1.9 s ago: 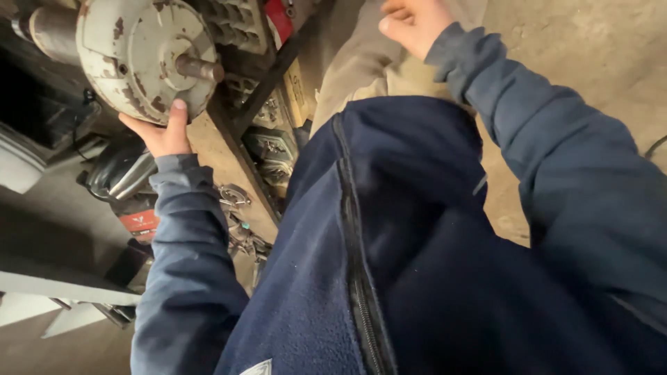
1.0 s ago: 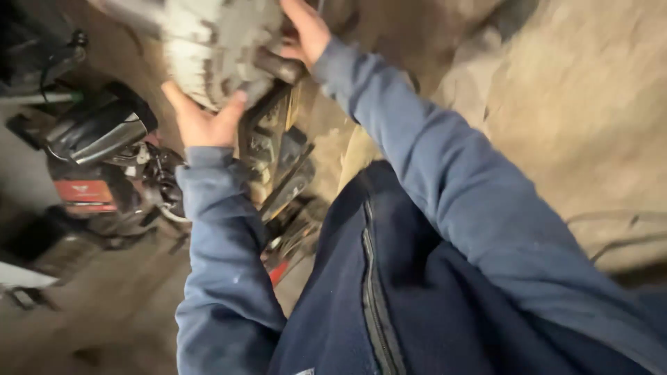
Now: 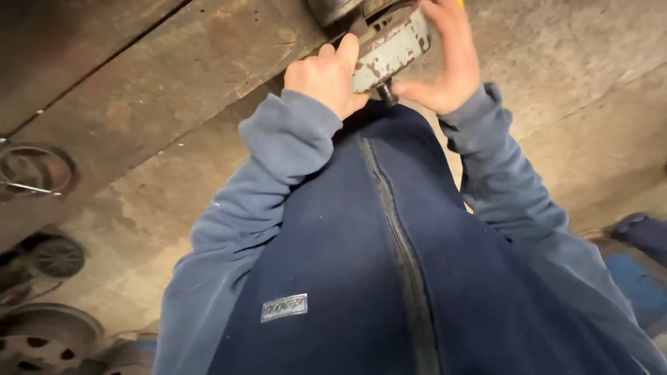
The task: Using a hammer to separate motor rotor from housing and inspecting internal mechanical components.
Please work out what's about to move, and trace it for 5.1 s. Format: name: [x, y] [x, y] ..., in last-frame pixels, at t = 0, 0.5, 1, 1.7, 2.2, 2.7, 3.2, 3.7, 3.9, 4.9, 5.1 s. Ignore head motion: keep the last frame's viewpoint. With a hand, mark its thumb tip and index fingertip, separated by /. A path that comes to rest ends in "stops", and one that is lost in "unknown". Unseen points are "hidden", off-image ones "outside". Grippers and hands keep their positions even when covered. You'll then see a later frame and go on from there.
motor rotor with shaft and chipped grey end shield: [380, 42] [371, 35] [369, 42] [366, 34] [366, 37] [367, 38] [366, 44] [358, 47] [357, 46] [369, 38] [369, 22]
left hand: [364, 95]/[346, 50] [366, 93]/[351, 52] [370, 86]/[344, 47] [371, 91]/[349, 44] [373, 90]/[352, 45] [370, 93]/[350, 42] [370, 93]/[348, 49] [369, 92]/[343, 55] [369, 91]/[342, 56] [372, 90]/[350, 48] [375, 80]/[355, 36]
right hand: [396, 85]/[426, 7] [396, 70]/[391, 20] [387, 71]/[388, 24] [386, 71]/[384, 23] [398, 70]/[376, 33] [392, 66]/[370, 35] [389, 63]/[372, 35] [382, 52]/[367, 39] [377, 51]/[360, 40] [407, 32]/[372, 28] [400, 31]/[373, 15]

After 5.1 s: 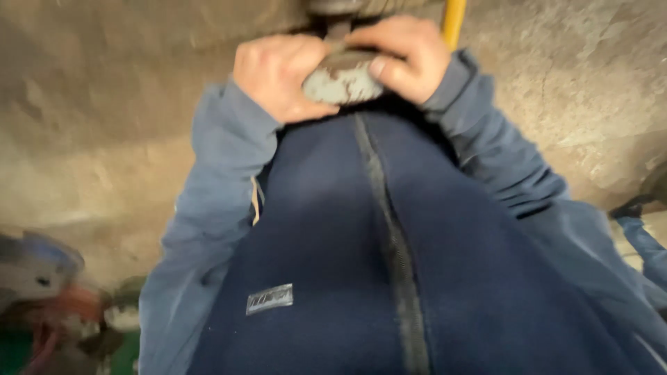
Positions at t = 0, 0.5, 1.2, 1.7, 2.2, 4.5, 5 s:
motor rotor with shaft and chipped grey end shield: [341, 58] [308, 22] [309, 18] [341, 21] [349, 48] stops
left hand: [335, 107]/[328, 57] [325, 111]/[327, 51] [317, 108]/[315, 47] [327, 118]/[337, 42] [332, 159]/[332, 131] outside outside
right hand: [372, 74]/[354, 43] [379, 82]/[369, 43] [402, 79]/[395, 35] [405, 88]/[417, 47] [436, 155]/[457, 125] unknown

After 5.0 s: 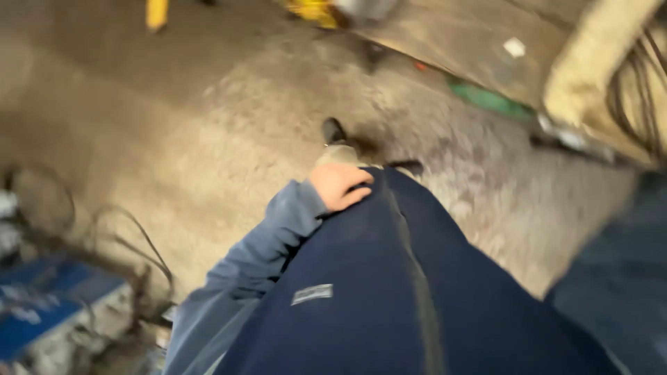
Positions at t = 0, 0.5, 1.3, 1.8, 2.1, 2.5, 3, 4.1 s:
grey motor end cover with rusty interior: hidden [478, 162] [258, 82] [302, 88] [292, 98] [274, 103] [268, 98] [299, 84]
left hand: [365, 193]/[367, 183] [329, 151]/[339, 133] [215, 34]/[260, 45] [247, 71]/[276, 39] [246, 90]/[276, 52] [255, 106]/[264, 53] [248, 105]/[257, 50] [248, 61]/[273, 58]

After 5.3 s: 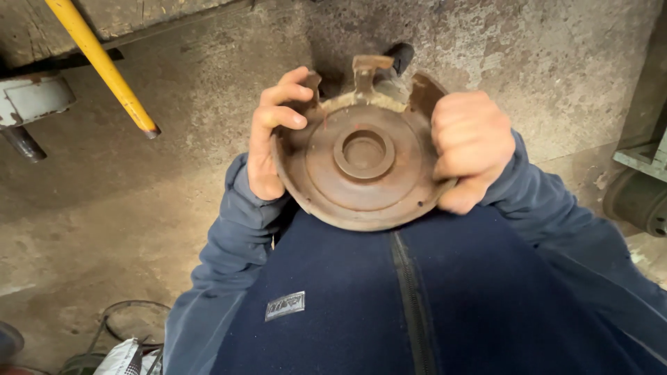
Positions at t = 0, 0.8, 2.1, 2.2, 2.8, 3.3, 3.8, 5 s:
grey motor end cover with rusty interior: [364, 149] [341, 159] [351, 165] [366, 146] [355, 112] [359, 159] [347, 174] [343, 165]
left hand: [293, 181]/[300, 115] [214, 315]/[249, 250] [223, 259]/[289, 159] [280, 212]/[290, 102] [304, 146]/[283, 77] [321, 204]/[286, 121] [315, 224]/[278, 147] [306, 211]/[276, 132]
right hand: [446, 201]/[439, 167] [407, 271]/[411, 190] [495, 205]/[457, 176] [498, 83]/[463, 109] [446, 51]/[395, 72] [446, 95]/[439, 135] [429, 123]/[430, 153] [420, 113]/[421, 145]

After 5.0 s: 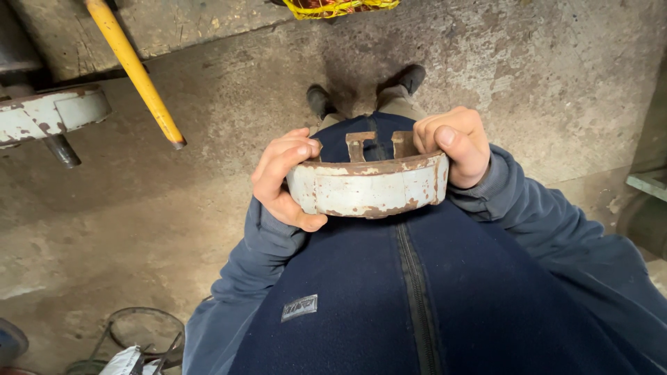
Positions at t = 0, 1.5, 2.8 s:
grey motor end cover with rusty interior: [367, 179] [346, 152] [362, 72]
left hand: [330, 222]/[305, 146] [255, 136]/[275, 110] [286, 59]/[284, 36]
right hand: [443, 133]/[440, 163] [433, 107]/[379, 95] [437, 32]/[390, 28]

